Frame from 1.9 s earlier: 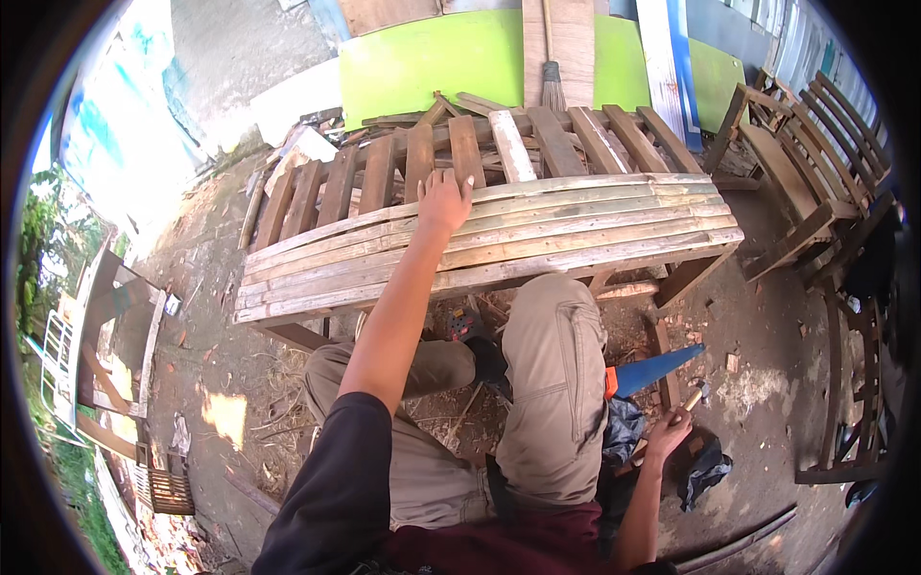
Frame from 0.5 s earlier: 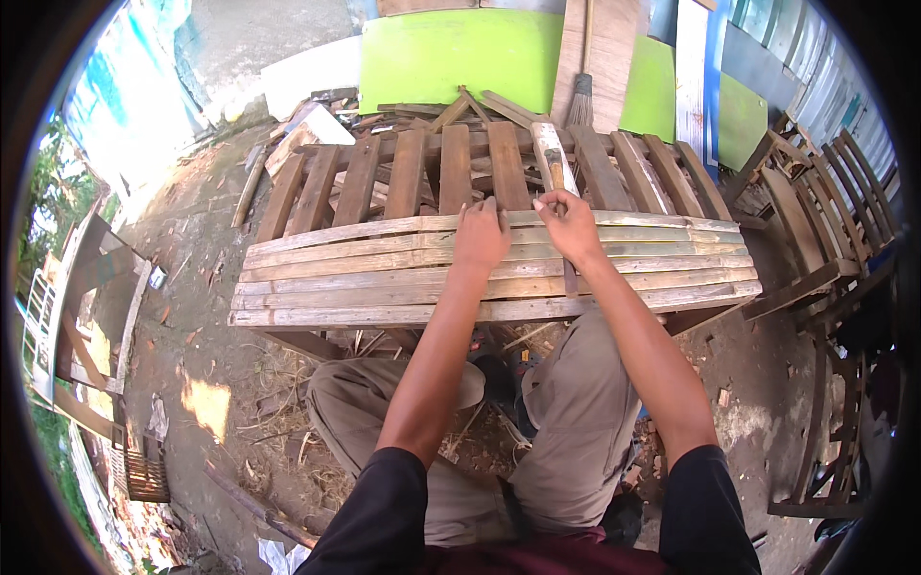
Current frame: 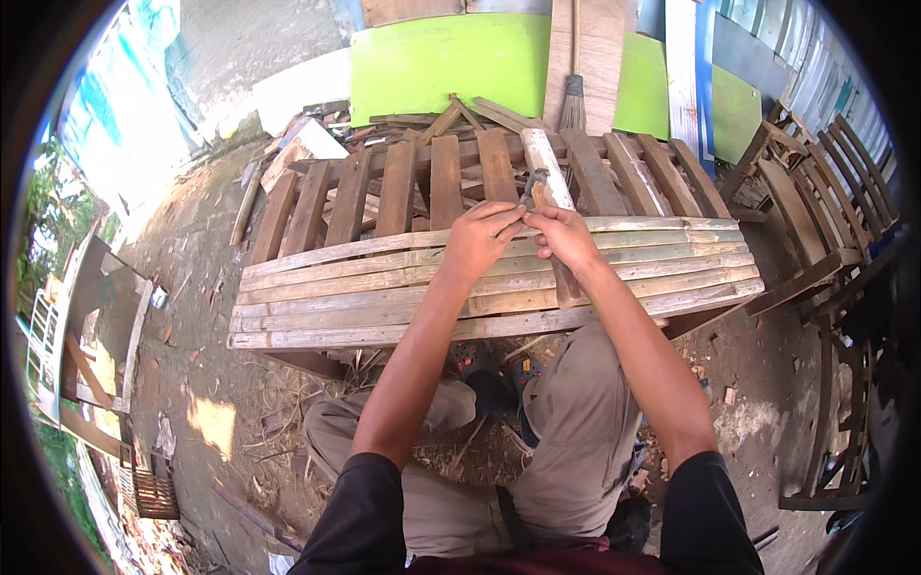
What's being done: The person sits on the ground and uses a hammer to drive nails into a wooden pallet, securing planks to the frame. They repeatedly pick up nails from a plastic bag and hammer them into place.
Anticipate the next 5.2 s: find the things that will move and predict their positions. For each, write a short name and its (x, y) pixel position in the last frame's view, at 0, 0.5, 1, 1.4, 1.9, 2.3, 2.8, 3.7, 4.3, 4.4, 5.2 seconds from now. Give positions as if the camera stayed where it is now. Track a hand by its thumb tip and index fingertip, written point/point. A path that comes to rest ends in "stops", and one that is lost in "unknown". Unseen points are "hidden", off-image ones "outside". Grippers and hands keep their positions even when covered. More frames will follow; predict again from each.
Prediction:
claw hammer with wooden handle: (547, 216) (551, 210) (532, 208) (542, 201) (545, 211) (537, 225) (544, 223) (534, 226) (538, 238) (542, 225) (544, 232)
small metal nail: (524, 213) (493, 200) (498, 208) (501, 214) (505, 221) (512, 220) stops
left hand: (516, 225)/(521, 209) (499, 204)/(497, 198) (499, 219)/(495, 216) (502, 217)/(498, 213) (504, 219)/(502, 212) (510, 220)/(505, 215) stops
right hand: (524, 214)/(521, 221) (530, 223)/(529, 217) (534, 238)/(523, 219) (544, 225)/(536, 205) (539, 223)/(549, 188) (534, 241)/(538, 210) (540, 243)/(545, 205) (535, 240)/(537, 201) (540, 245)/(539, 215) stops

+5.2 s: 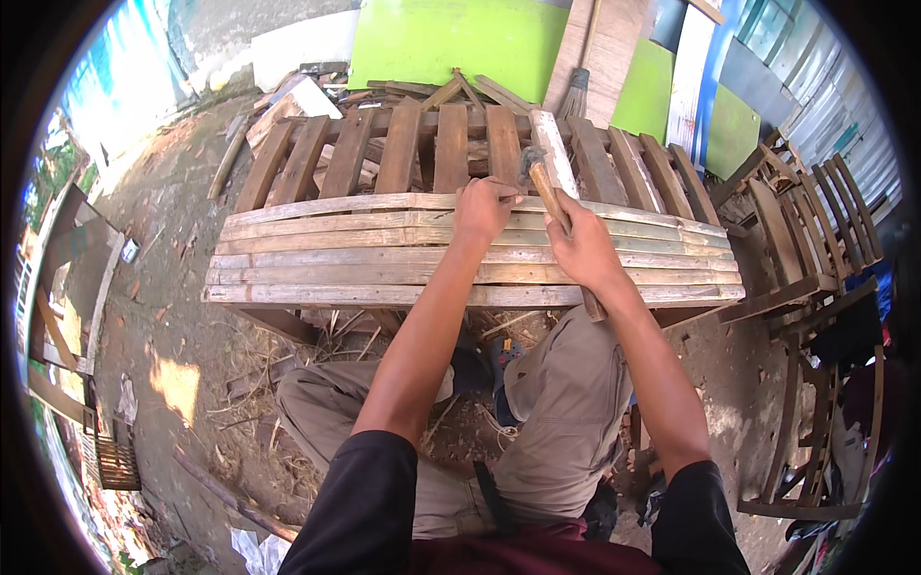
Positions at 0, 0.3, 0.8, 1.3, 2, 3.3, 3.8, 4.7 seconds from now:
claw hammer with wooden handle: (554, 208) (559, 199) (557, 204) (555, 210) (525, 186) (563, 178) (566, 179) (555, 201)
left hand: (518, 199)/(515, 190) (517, 199)/(514, 190) (515, 199)/(513, 192) (516, 201)/(513, 192) (503, 200)/(491, 195) (501, 206)/(491, 191) (511, 211)/(494, 195) (513, 209)/(493, 189)
right hand: (553, 215)/(556, 188) (557, 208)/(562, 180) (552, 215)/(554, 194) (552, 213)/(557, 192) (523, 197)/(535, 188) (550, 181)/(563, 185) (555, 172)/(547, 198) (545, 183)/(547, 217)

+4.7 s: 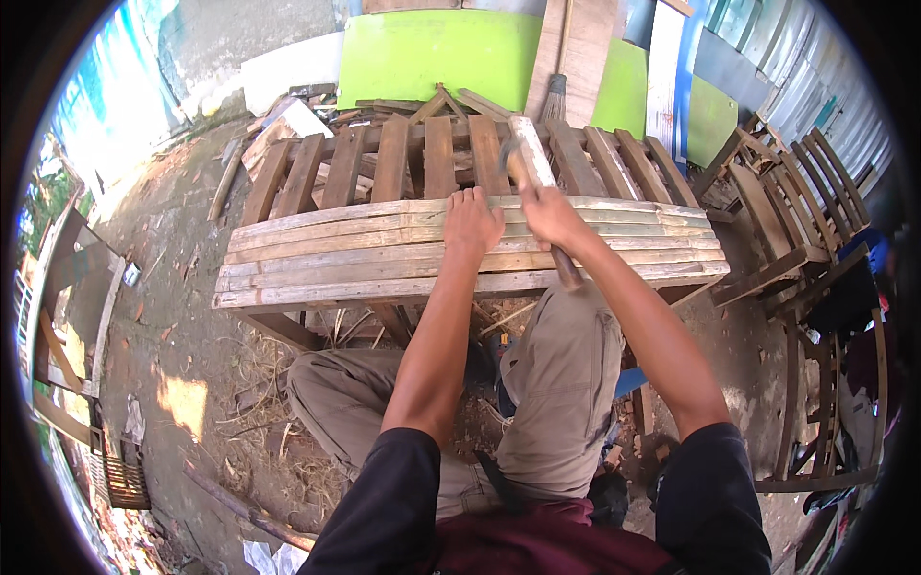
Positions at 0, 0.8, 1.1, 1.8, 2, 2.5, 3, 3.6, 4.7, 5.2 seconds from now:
claw hammer with wooden handle: (528, 194) (576, 190) (545, 186) (532, 215) (532, 202) (527, 214) (568, 147) (546, 185) (543, 203) (477, 212)
left hand: (493, 208)/(473, 191) (480, 198)/(465, 194) (479, 201)/(466, 195) (475, 199)/(467, 193) (472, 198)/(466, 198) (475, 198)/(469, 198) (474, 201)/(468, 198) (458, 205)/(449, 188) (451, 210)/(430, 190) (374, 205)/(363, 194)
right hand: (517, 178)/(522, 209) (573, 190)/(559, 200) (540, 194)/(535, 203) (529, 222)/(529, 235) (532, 209)/(536, 220) (536, 202)/(541, 215) (558, 163)/(546, 179) (549, 197)/(538, 232) (532, 225)/(527, 265) (477, 226)/(480, 255)

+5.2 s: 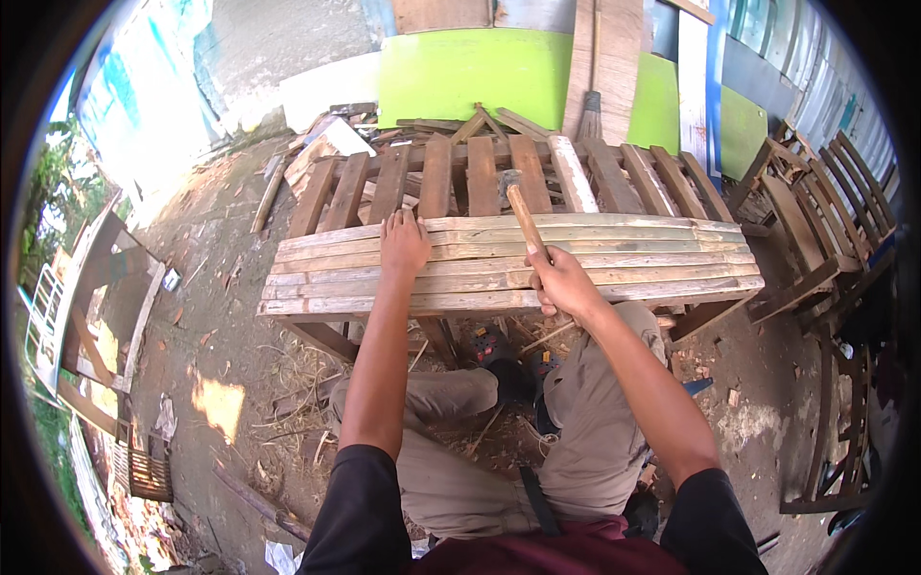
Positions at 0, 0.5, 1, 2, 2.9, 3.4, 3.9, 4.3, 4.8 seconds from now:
claw hammer with wooden handle: (528, 230) (464, 203) (448, 209) (698, 355) (669, 475) stops
small metal nail: hidden hidden hidden hidden hidden hidden hidden (660, 429) (670, 405)
left hand: (427, 221)/(416, 210) (416, 229)/(413, 217) (384, 215)/(376, 204) (653, 324)/(653, 315) (619, 460)/(611, 447) (619, 454)/(611, 441) (626, 451)/(621, 441) (665, 428)/(663, 420) (679, 397)/(677, 397)
right hand: (528, 244)/(530, 272) (482, 198)/(489, 223) (478, 205)/(507, 222) (676, 375)/(673, 377) (602, 485)/(604, 484) (604, 475)/(601, 478) (609, 481)/(607, 486) (659, 431)/(654, 431) (670, 415)/(674, 412)

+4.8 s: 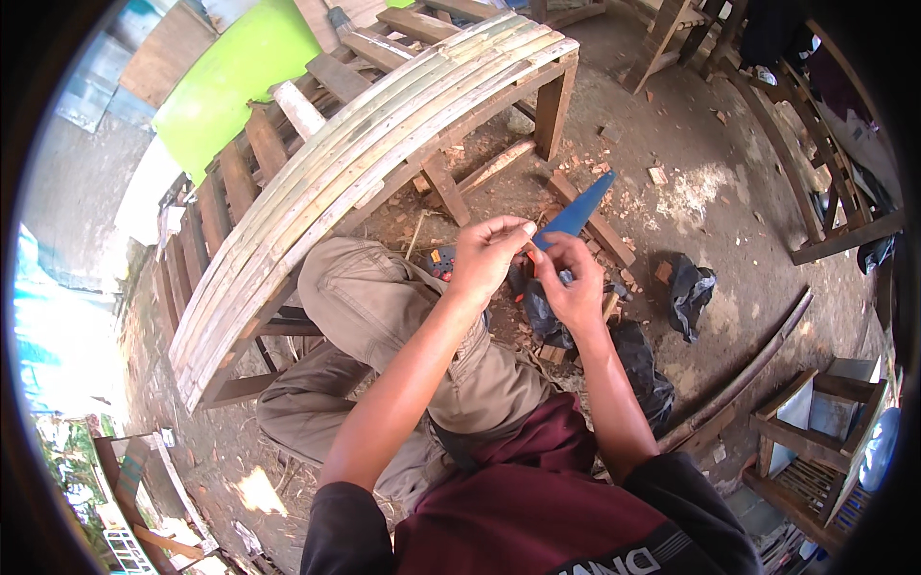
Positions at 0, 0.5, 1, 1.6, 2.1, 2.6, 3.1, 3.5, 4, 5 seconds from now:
claw hammer with wooden handle: (610, 305) (602, 313) (630, 280) outside (510, 17) (488, 12) (477, 5) (478, 9) (468, 11) (478, 16)
small metal nail: (532, 240) (543, 247) (518, 128) (465, 34) (465, 41) (467, 43) (468, 44) (468, 45) hidden hidden
left hand: (528, 228)/(533, 227) (541, 247)/(541, 245) (511, 127)/(517, 125) (463, 32)/(462, 32) (464, 39)/(463, 38) (460, 46)/(461, 41) (462, 47)/(463, 41) (464, 49)/(464, 42) (455, 63)/(451, 50) (456, 60)/(453, 49)
right hand: (546, 249)/(551, 243) (581, 336)/(597, 335) (609, 291)/(613, 294) (530, 39)/(524, 51) (516, 63)/(518, 77) (500, 59)/(514, 71) (496, 52)/(511, 59) (500, 55)/(514, 62) (496, 46)/(513, 54) (503, 50)/(524, 65)

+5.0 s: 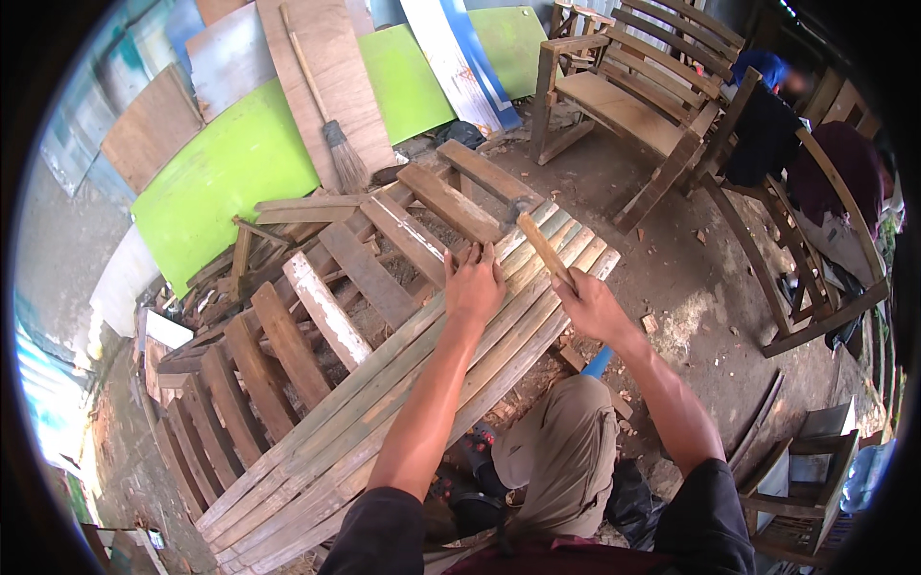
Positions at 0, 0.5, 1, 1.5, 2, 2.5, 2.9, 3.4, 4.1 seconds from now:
claw hammer with wooden handle: (545, 252) (543, 262) (540, 260) (542, 255) (602, 294) (592, 319) (574, 333) (647, 359) (610, 467)
left hand: (494, 264)/(487, 243) (495, 263)/(487, 243) (490, 259)/(471, 232) (487, 258)/(469, 231) (485, 252)/(467, 252) (497, 256)/(475, 264) (496, 258)/(473, 263) (498, 271)/(470, 243) (526, 386)/(497, 342)
right hand: (555, 279)/(571, 291) (555, 284)/(568, 298) (555, 281)/(566, 287) (554, 286)/(568, 290) (594, 325)/(582, 343) (582, 353)/(572, 367) (565, 369)/(559, 380) (631, 384)/(611, 395) (599, 483)/(607, 482)

